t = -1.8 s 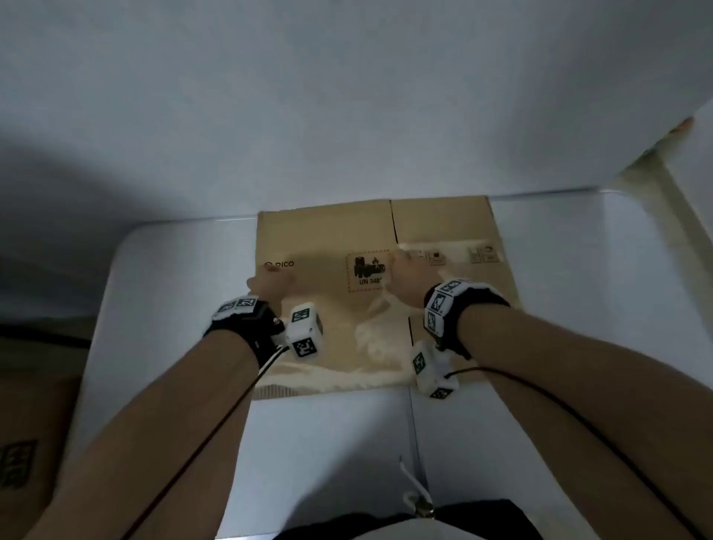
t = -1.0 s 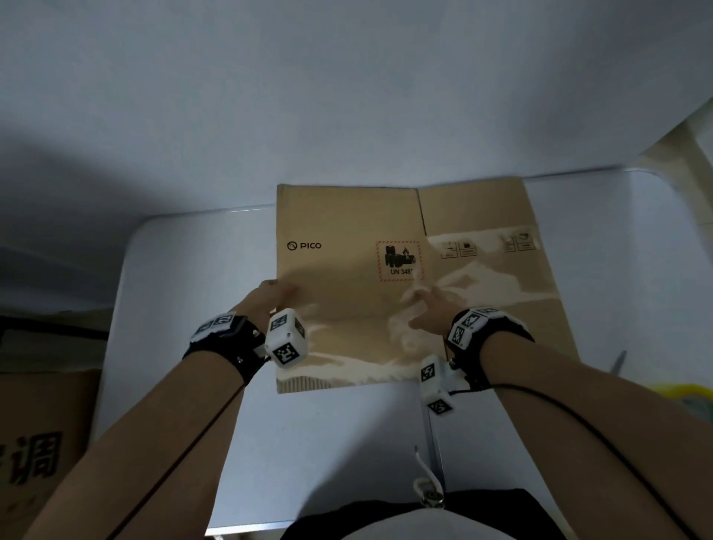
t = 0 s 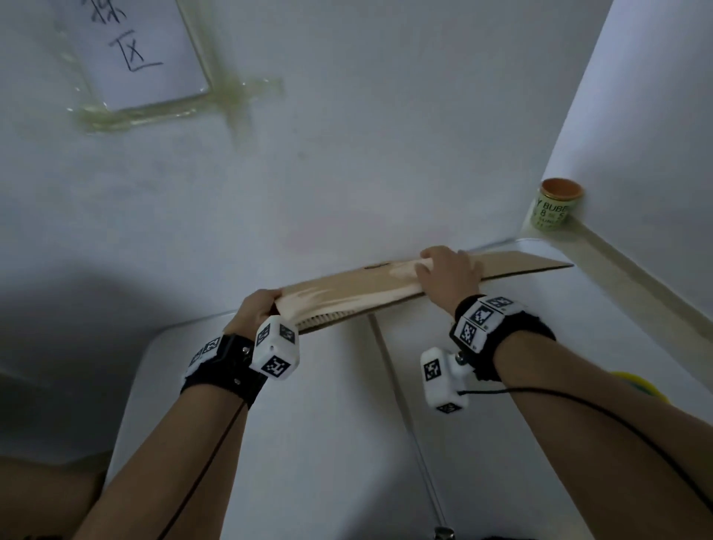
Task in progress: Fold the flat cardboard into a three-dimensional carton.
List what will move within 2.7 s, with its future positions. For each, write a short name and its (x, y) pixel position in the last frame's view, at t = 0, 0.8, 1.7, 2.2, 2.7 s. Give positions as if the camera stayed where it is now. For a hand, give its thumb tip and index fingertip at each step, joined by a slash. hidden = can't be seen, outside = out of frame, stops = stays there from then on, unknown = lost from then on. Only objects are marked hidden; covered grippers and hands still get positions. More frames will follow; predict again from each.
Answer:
brown cardboard carton: (407, 283) (384, 267) (393, 266) (388, 263) (362, 269)
left hand: (284, 294)/(292, 299) (269, 252)/(257, 246) (365, 261)/(352, 276) (348, 262)/(342, 275) (324, 243)/(321, 268)
right hand: (420, 262)/(422, 254) (385, 241)/(386, 235) (375, 250)/(367, 251) (363, 252)/(353, 250) (359, 234)/(360, 243)

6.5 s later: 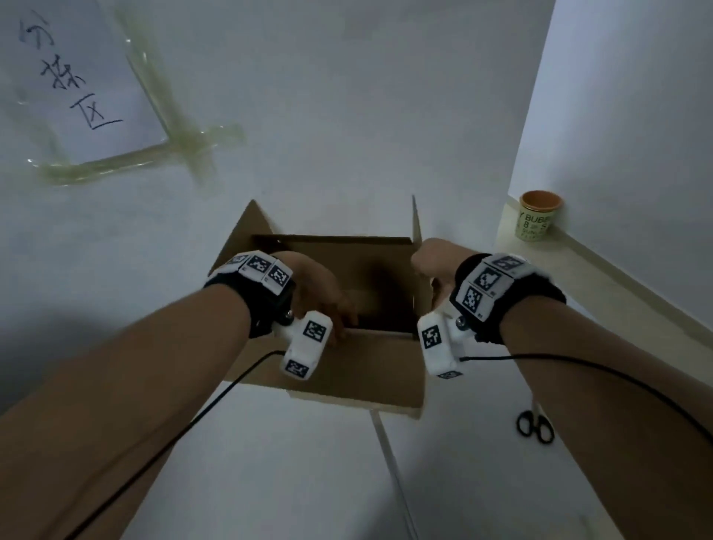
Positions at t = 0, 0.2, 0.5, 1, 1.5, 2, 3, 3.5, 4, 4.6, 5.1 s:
brown cardboard carton: (340, 317) (345, 321) (346, 299) (343, 296) (341, 301) (343, 301) (338, 311) (342, 312) (334, 312) (350, 311) (325, 368)
left hand: (343, 328)/(338, 335) (368, 272)/(363, 280) (353, 224)/(365, 223) (347, 230)/(355, 213) (333, 230)/(341, 221) (295, 230)/(302, 217) (320, 364)/(335, 331) (335, 297)/(322, 261) (332, 302)/(313, 275) (293, 291)/(284, 278) (257, 365)/(263, 356)
right hand: (413, 268)/(412, 268) (412, 268)/(414, 275) (395, 256)/(412, 262) (373, 256)/(373, 273) (374, 233)/(379, 252) (369, 233)/(375, 260) (344, 234)/(357, 231) (383, 210)/(386, 211) (374, 251)/(376, 270) (387, 276)/(396, 258) (366, 343)/(368, 322)

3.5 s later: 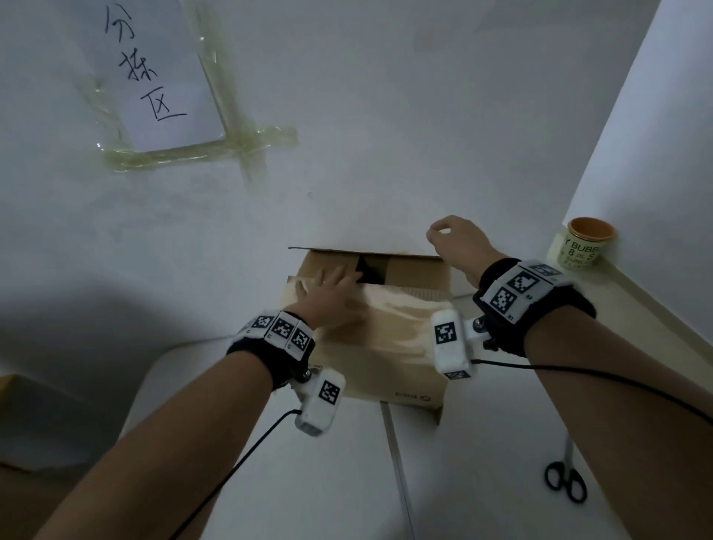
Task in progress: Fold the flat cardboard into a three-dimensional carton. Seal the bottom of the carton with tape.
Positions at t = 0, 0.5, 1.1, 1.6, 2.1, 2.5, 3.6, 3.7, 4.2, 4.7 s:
brown cardboard carton: (373, 328) (364, 326) (380, 327) (347, 381) (379, 371) (380, 370) (378, 376) stops
yellow tape roll: (617, 458) (617, 458) (617, 458) (617, 458) (617, 458) (617, 458) (667, 482) (664, 483) (552, 323) (388, 285)
left hand: (369, 312)/(359, 273) (364, 316)/(347, 285) (325, 299)/(318, 284) (280, 368)/(287, 359) (321, 358)/(312, 336) (364, 359)/(373, 334) (504, 347)/(515, 336) (509, 347)/(519, 337) (488, 318)/(504, 276) (371, 279)/(375, 271)
right hand: (432, 230)/(433, 231) (414, 270)/(413, 289) (424, 297)/(435, 279) (393, 362)/(397, 340) (428, 348)/(432, 325) (429, 351)/(429, 327) (621, 499)/(633, 494) (619, 497)/(630, 493) (526, 309)/(519, 312) (390, 268)/(380, 280)

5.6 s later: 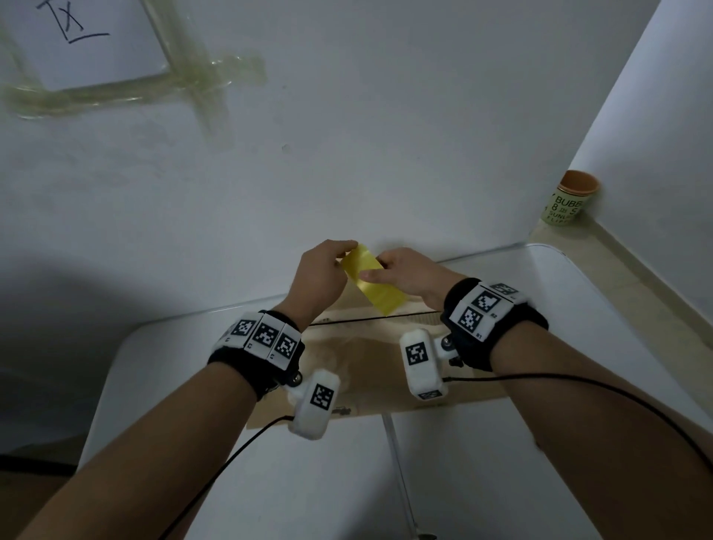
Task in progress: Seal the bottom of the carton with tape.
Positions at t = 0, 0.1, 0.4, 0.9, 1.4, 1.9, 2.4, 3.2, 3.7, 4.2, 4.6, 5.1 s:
brown cardboard carton: (368, 351) (368, 351) (368, 351) (368, 351) (368, 351) (368, 351) (368, 351) (369, 329) (374, 344) stops
yellow tape roll: (373, 279) (377, 282) (382, 288) (398, 286) (389, 301) (387, 309) (361, 303) (343, 244) (352, 265) (348, 292) (350, 306) (349, 307)
left hand: (332, 263)/(351, 241) (340, 258)/(359, 245) (356, 257)/(359, 257) (364, 256)/(365, 261) (356, 268)/(354, 267) (351, 273)/(356, 262) (322, 289)/(305, 252) (328, 379)/(333, 305) (320, 392)/(332, 316) (321, 395)/(333, 320) (317, 340)/(325, 301) (294, 312)/(293, 303)
right hand: (358, 274)/(366, 281) (362, 277)/(370, 282) (363, 283)/(374, 290) (377, 274)/(394, 286) (368, 276)/(388, 295) (356, 286)/(363, 278) (351, 260)/(345, 268) (340, 235)/(336, 240) (343, 254)/(340, 260) (337, 261)/(332, 267) (337, 278)/(333, 285) (337, 278)/(331, 284)

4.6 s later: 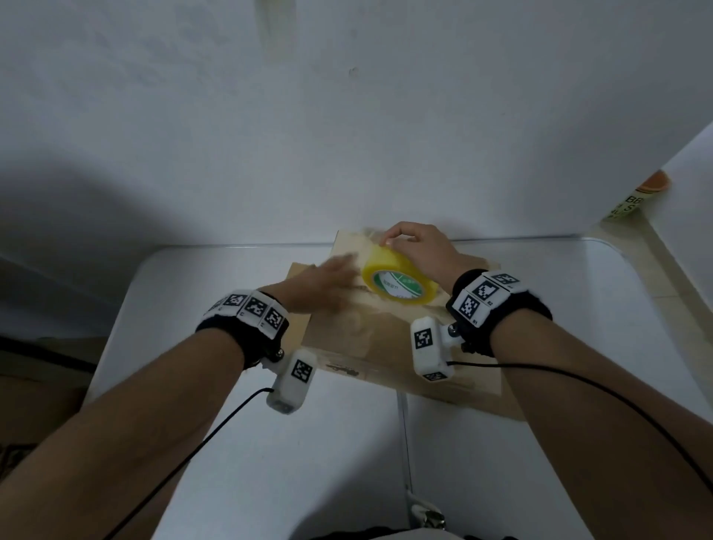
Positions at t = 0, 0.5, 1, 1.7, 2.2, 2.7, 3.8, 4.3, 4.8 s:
yellow tape roll: (399, 277) (397, 279) (388, 286) (383, 291) (366, 277) (397, 279) (359, 271) (358, 272) (351, 271)
left hand: (349, 302)/(363, 262) (328, 268)/(327, 257) (326, 270)/(326, 257) (354, 247)/(350, 257) (338, 252)/(338, 271) (330, 262)/(332, 272) (307, 272)/(306, 281) (319, 278)/(320, 288) (309, 311)/(324, 305)
right hand: (385, 241)/(381, 248) (386, 241)/(379, 247) (370, 250)/(364, 257) (357, 252)/(359, 256) (360, 244)/(369, 241) (367, 246)/(389, 258) (335, 244)/(359, 257) (333, 245)/(354, 260) (334, 247)/(360, 266)

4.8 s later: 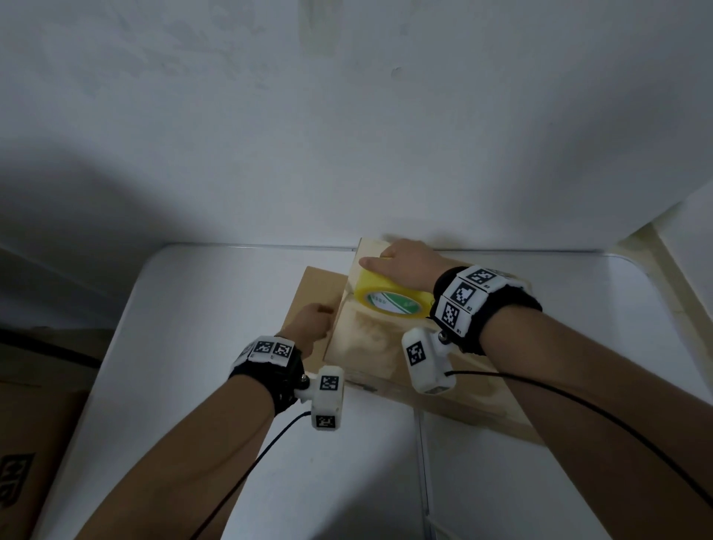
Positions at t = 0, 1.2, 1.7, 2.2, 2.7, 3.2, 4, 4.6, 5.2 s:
brown cardboard carton: (432, 334) (458, 349) (460, 346) (477, 388) (456, 380) (454, 376) (453, 379) (450, 384) (447, 378)
yellow tape roll: (393, 294) (482, 287) (522, 308) (522, 308) (522, 308) (524, 304) (516, 335) (571, 463) outside
left hand: (327, 322)/(342, 316) (398, 301)/(414, 269) unknown
right hand: (362, 259)/(387, 280) (467, 250)/(461, 254) (548, 324)/(562, 307) (550, 378)/(579, 378) (551, 395)/(563, 402) (494, 263)/(490, 307) (506, 283)/(474, 311) (531, 342)/(510, 346) (518, 419)/(502, 422)

